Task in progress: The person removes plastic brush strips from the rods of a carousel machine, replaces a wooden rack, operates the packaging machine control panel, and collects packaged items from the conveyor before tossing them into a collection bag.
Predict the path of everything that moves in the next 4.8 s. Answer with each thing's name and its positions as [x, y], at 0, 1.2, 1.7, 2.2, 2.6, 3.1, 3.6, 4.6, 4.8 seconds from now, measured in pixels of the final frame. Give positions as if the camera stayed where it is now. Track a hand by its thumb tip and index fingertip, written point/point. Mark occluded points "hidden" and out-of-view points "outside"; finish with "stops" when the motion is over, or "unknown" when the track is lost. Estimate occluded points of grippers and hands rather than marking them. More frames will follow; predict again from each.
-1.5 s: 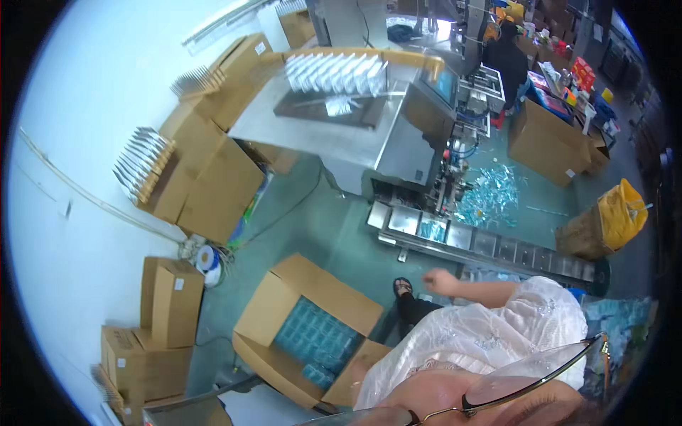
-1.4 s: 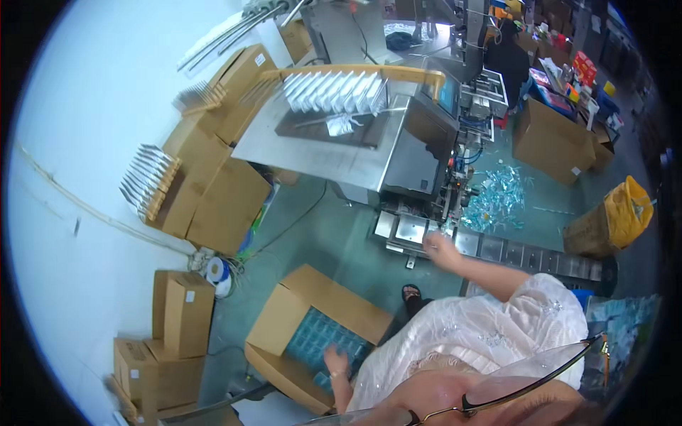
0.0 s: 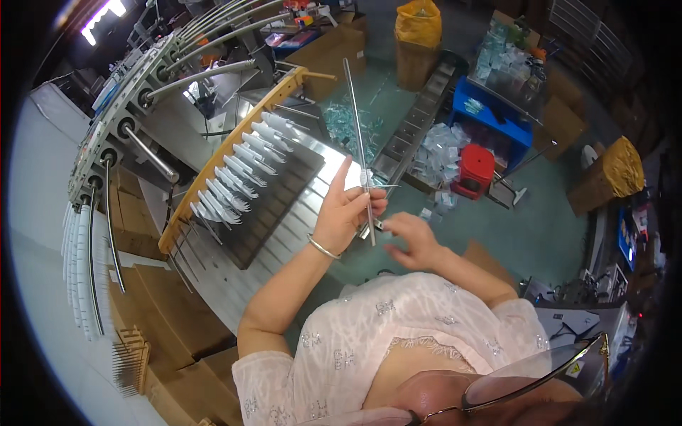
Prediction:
thin metal transfer rod: [360, 152] [214, 281] [239, 281] [265, 269] [290, 248] [392, 251] [430, 172] [455, 224] [439, 239]
bunch of white plastic brush strips: [222, 200] [234, 208] [235, 252] [290, 255] [304, 240] [390, 245] [430, 156] [441, 224] [431, 237]
left hand: [369, 196]/[353, 161] [251, 226]/[239, 214] [219, 191]/[229, 189] [225, 184]/[232, 184] [249, 212]/[255, 196] [312, 249]/[308, 269] [393, 222]/[404, 226] [358, 151]/[370, 138] [335, 194]/[345, 182]
right hand: [390, 245]/[387, 227] [307, 287]/[289, 280] [338, 282]/[317, 279] [371, 281]/[356, 277] [388, 261]/[377, 257] [468, 199]/[468, 188] [402, 255]/[416, 245] [513, 251]/[513, 246] [531, 237]/[525, 233]

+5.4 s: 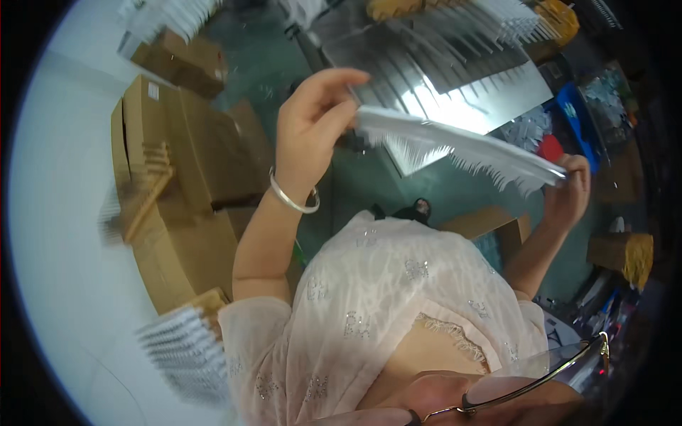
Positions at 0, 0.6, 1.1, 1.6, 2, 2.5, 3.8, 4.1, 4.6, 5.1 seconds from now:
thin metal transfer rod: [458, 135] [471, 154] [542, 245] [582, 90] outside outside [570, 52] [594, 235] [518, 200] [542, 72]
bunch of white plastic brush strips: [456, 149] [462, 158] [516, 242] [539, 22] outside outside outside stops
left hand: [353, 108]/[362, 82] [369, 94]/[383, 75] [491, 55]/[522, 56] [447, 28]/outside [358, 88]/[366, 75] [345, 83]/[351, 81] [347, 85]/[353, 86] [345, 93]/[353, 84] [465, 165]/[498, 161] [543, 101]/[531, 70]
right hand: [576, 172]/[570, 163] [572, 230]/[558, 219] [500, 401]/[503, 376] [601, 346]/[612, 299] [631, 127]/[612, 91] [629, 117]/[584, 103] [641, 270]/[616, 233] [547, 414]/[546, 391] [553, 226]/[544, 192] [529, 153]/[541, 141]

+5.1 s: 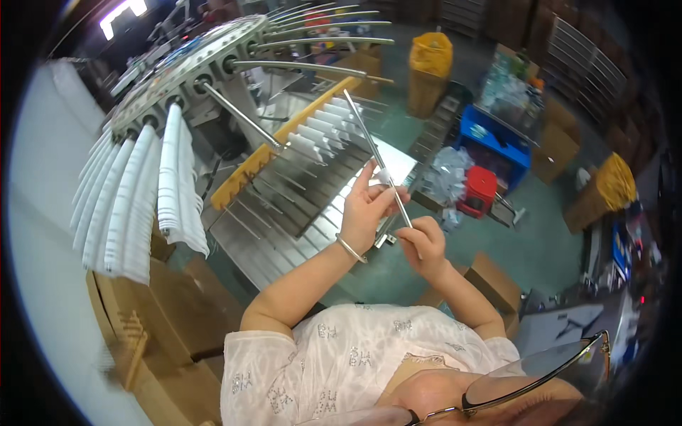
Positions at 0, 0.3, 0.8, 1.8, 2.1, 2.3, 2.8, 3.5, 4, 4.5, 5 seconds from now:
thin metal transfer rod: [380, 162] [394, 191] [373, 169] [381, 160] [412, 162] [401, 154] [419, 166] [455, 229] [420, 243] [425, 315] [441, 321]
bunch of white plastic brush strips: [312, 138] [312, 138] [329, 155] [370, 162] [411, 167] [396, 155] [419, 174] [470, 236] [408, 256] [412, 340] [427, 342]
left hand: [391, 191]/[376, 164] [311, 187]/[310, 178] [309, 151]/[319, 148] [320, 151]/[328, 147] [329, 161]/[323, 146] [329, 159]/[313, 131] [360, 177]/[358, 142] [394, 255]/[388, 272] [403, 319]/[409, 321] [386, 263]/[397, 259] [407, 264]/[417, 260]
right hand: [401, 244]/[402, 230] [451, 222]/[448, 215] [412, 188]/[406, 180] [426, 181]/[419, 179] [468, 188]/[461, 188] [452, 170]/[442, 171] [481, 183]/[480, 179] [537, 229]/[539, 226] [426, 334]/[431, 326] [475, 382]/[474, 377] [491, 384]/[490, 381]

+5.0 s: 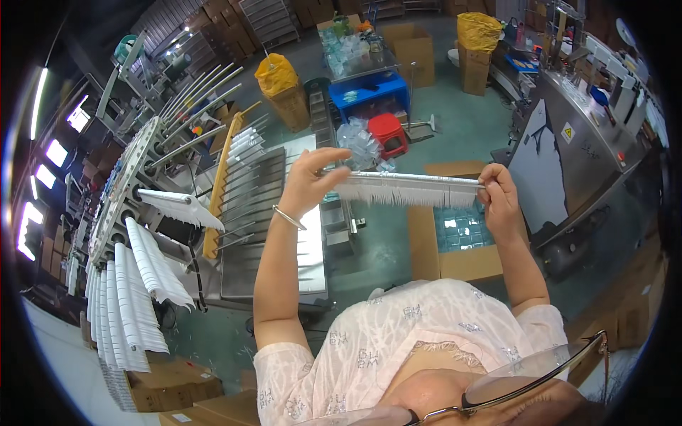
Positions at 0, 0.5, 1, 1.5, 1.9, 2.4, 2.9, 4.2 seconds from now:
thin metal transfer rod: [403, 177] [414, 180] [423, 186] [410, 180] [418, 167] [409, 164] [384, 155] [224, 130]
bunch of white plastic brush strips: [405, 189] [416, 192] [424, 198] [412, 192] [417, 186] [410, 177] [388, 168] [223, 148]
left hand: [346, 168]/[350, 161] [364, 176]/[365, 163] [383, 181]/[387, 179] [350, 167]/[354, 162] [337, 168]/[342, 160] [330, 167]/[336, 158] [299, 159]/[298, 151] [296, 264]/[297, 259]
right hand: [490, 181]/[486, 178] [493, 183]/[486, 179] [492, 190]/[486, 185] [497, 185]/[491, 182] [512, 168]/[504, 164] [497, 144]/[487, 142] [485, 142]/[472, 143] [293, 83]/[285, 107]

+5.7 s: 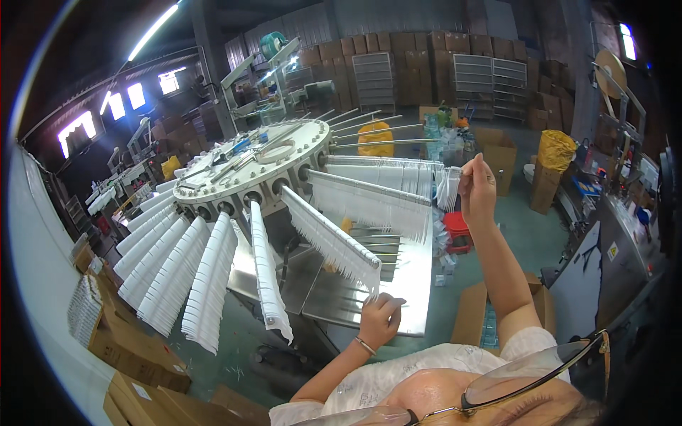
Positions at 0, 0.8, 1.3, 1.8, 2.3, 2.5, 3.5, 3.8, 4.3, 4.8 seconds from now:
thin metal transfer rod: [416, 165] [446, 166] [516, 206] [458, 230] [437, 194] [443, 188] [440, 196] [442, 188] [437, 191] [422, 184]
bunch of white plastic brush strips: [385, 187] [385, 187] [385, 187] [385, 187] [385, 187] [385, 187] [412, 199] [444, 174] [448, 179] [424, 183]
left hand: [397, 307]/[403, 304] [396, 309]/[402, 304] [406, 303]/[412, 295] [446, 257]/[445, 238] [447, 200]/[420, 197] [418, 218]/[398, 213] [410, 223]/[395, 217] [351, 215]/[354, 213] [370, 218]/[368, 215] [369, 205]/[370, 200]
right hand: [482, 156]/[471, 175] [500, 158]/[488, 173] [579, 212]/[568, 222] [502, 241]/[495, 232] [463, 221]/[461, 216] [473, 201]/[469, 201] [461, 199]/[457, 194] [471, 189]/[466, 185] [470, 194]/[466, 190] [457, 186]/[451, 187]

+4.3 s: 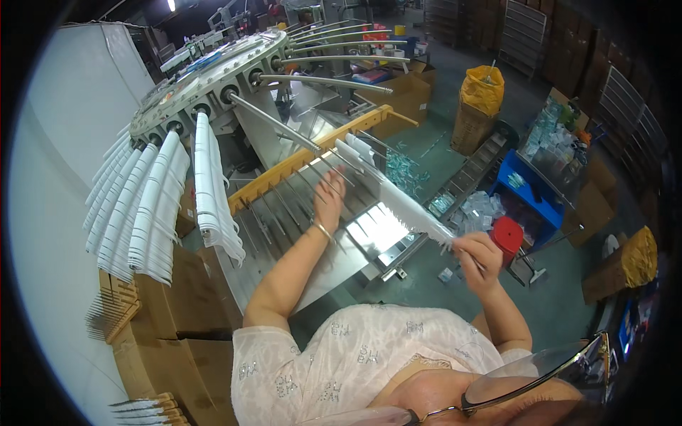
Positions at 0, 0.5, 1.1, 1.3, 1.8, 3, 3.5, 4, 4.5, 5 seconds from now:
thin metal transfer rod: [418, 210] [405, 183] [476, 226] [479, 217] [465, 199] [460, 277] [449, 290] [451, 296] [449, 285] [448, 274]
bunch of white plastic brush strips: [410, 212] [397, 186] [486, 230] [491, 224] [469, 198] [449, 295] [438, 306] [438, 312] [441, 300] [436, 292]
left hand: [337, 180]/[344, 174] [353, 163]/[360, 157] [408, 230]/[398, 246] [419, 234]/[417, 248] [458, 274]/[464, 273] [398, 251]/[390, 247] [390, 237]/[382, 235] [394, 236]/[399, 238] [384, 222]/[391, 220] [381, 210]/[387, 211]
right hand: [463, 252]/[458, 243] [457, 225]/[449, 219] [523, 208]/[521, 200] [548, 199]/[553, 195] [469, 279]/[473, 273] [517, 347]/[517, 342] [520, 343]/[518, 339] [518, 349]/[516, 345] [520, 331]/[517, 325] [535, 325]/[519, 317]

